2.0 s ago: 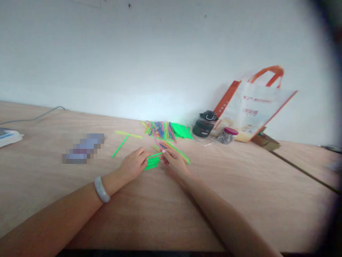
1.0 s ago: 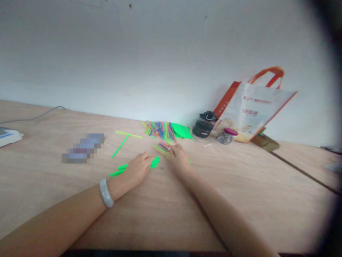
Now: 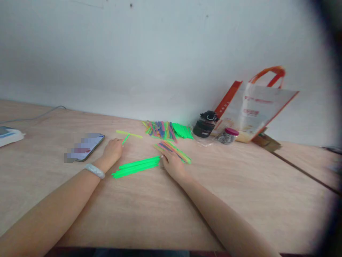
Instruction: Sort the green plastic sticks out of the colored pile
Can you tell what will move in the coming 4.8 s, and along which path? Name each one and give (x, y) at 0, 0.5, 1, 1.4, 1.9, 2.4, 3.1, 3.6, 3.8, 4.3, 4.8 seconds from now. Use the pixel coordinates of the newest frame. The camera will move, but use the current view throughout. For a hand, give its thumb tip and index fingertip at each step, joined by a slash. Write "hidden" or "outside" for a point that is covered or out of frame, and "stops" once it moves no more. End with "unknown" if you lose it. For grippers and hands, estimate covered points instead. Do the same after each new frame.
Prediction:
green plastic stick: (122, 145) (145, 146) (148, 154) (140, 159) (135, 154) (135, 152) hidden hidden hidden hidden hidden
yellow plastic propeller blade: (130, 134) (161, 140) (162, 147) (153, 152) (172, 140) hidden hidden hidden hidden hidden hidden
bunch of green plastic sticks: (137, 167) (137, 167) (137, 167) (137, 167) (137, 167) (135, 161) (138, 157) (146, 159) (147, 159) (143, 159) (144, 158)
left hand: (122, 145)/(124, 143) (140, 150)/(146, 148) (149, 156)/(151, 155) (150, 158)/(150, 159) (148, 154)/(147, 158) (149, 163)/(151, 157) (146, 160)/(144, 150) (148, 157)/(143, 150) (150, 163)/(147, 152) (132, 143)/(133, 146) (134, 138)/(136, 142)
right hand: (164, 156)/(158, 150) (170, 143)/(163, 148) (161, 148)/(161, 154) (152, 155)/(154, 162) (170, 143)/(167, 148) (170, 150)/(169, 149) (183, 145)/(181, 146) unknown

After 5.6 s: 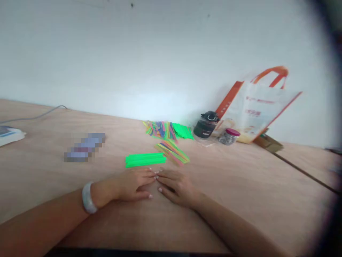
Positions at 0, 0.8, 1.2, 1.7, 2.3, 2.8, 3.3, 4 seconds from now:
pink plastic propeller blade: hidden hidden hidden hidden (156, 150) (155, 153) (157, 154) (125, 135)
green plastic stick: hidden hidden hidden (144, 166) (144, 159) (143, 160) (144, 160) (119, 145)
left hand: (150, 197)/(161, 179) (153, 167)/(151, 164) (153, 167)/(151, 165) (155, 168)/(152, 167) (152, 161)/(157, 156) (150, 161)/(155, 157) (149, 162)/(154, 157) (118, 145)/(120, 146)
right hand: (162, 189)/(154, 180) (165, 158)/(165, 158) (166, 156)/(165, 156) (166, 155)/(167, 155) (162, 156)/(157, 155) (159, 157)/(154, 154) (161, 155)/(156, 149) (168, 154)/(165, 153)

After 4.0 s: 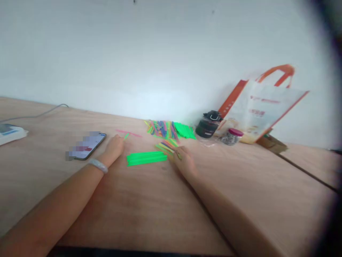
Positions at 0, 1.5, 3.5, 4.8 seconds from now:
orange plastic propeller blade: hidden (170, 154) (135, 134) (127, 132)
green plastic stick: hidden (153, 165) (127, 143) (117, 145)
left hand: (122, 142)/(123, 143) (160, 166)/(157, 165) (133, 144)/(138, 140) (154, 164)/(154, 163)

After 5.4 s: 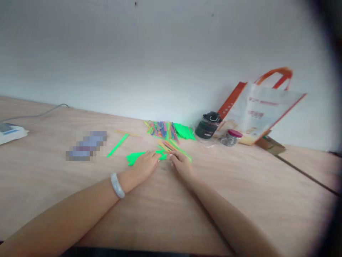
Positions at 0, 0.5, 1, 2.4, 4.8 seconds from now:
amber plastic propeller blade: (168, 151) (164, 153) (163, 154) (128, 136) (127, 134)
green plastic stick: (150, 157) (150, 157) (149, 157) (121, 146) (118, 147)
left hand: (158, 161)/(160, 159) (155, 161)/(161, 158) (155, 162)/(159, 159) (130, 144)/(130, 138) (142, 151)/(148, 146)
right hand: (170, 154)/(167, 155) (167, 156)/(162, 154) (165, 158)/(160, 155) (175, 157)/(173, 154) (170, 153)/(166, 146)

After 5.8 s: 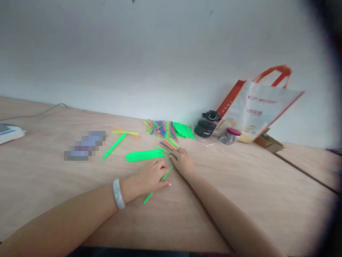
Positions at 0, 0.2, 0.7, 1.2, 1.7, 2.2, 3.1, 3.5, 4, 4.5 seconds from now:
green plastic stick: (158, 184) (154, 170) (144, 156) (144, 156) (142, 156) (141, 156) (125, 152) (118, 150) (114, 152) (114, 152)
green plastic propeller blade: hidden hidden (172, 151) (166, 154) (162, 155) (161, 154) (136, 142) (126, 137) stops
left hand: (170, 182)/(168, 173) (162, 173)/(161, 175) (155, 163)/(162, 157) stops
right hand: (172, 155)/(169, 154) (173, 155)/(170, 155) (173, 154)/(170, 153) (165, 155)/(163, 156) (163, 159)/(158, 160) (163, 157)/(158, 152) (171, 154)/(166, 154) (177, 154)/(173, 153) (173, 155)/(172, 155) (168, 156)/(162, 155)

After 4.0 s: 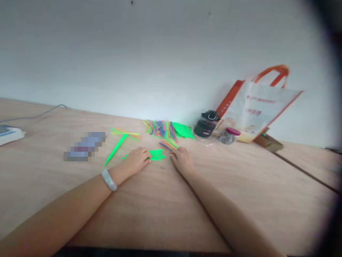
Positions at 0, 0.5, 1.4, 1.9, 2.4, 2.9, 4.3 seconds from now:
orange plastic propeller blade: hidden (166, 154) (160, 153) (160, 155) (159, 154) (126, 137) (125, 134)
green plastic stick: hidden (146, 155) (145, 156) (145, 157) (145, 156) (118, 148) (116, 150)
left hand: (150, 160)/(149, 159) (152, 160)/(158, 157) (151, 160)/(157, 157) (151, 160)/(157, 157) (151, 160)/(157, 157) (123, 141)/(126, 137) (156, 165)/(160, 162)
right hand: (172, 154)/(171, 154) (166, 155)/(160, 154) (163, 158)/(155, 154) (163, 160)/(155, 153) (160, 160)/(153, 153) (170, 153)/(166, 149) (174, 152)/(174, 154)

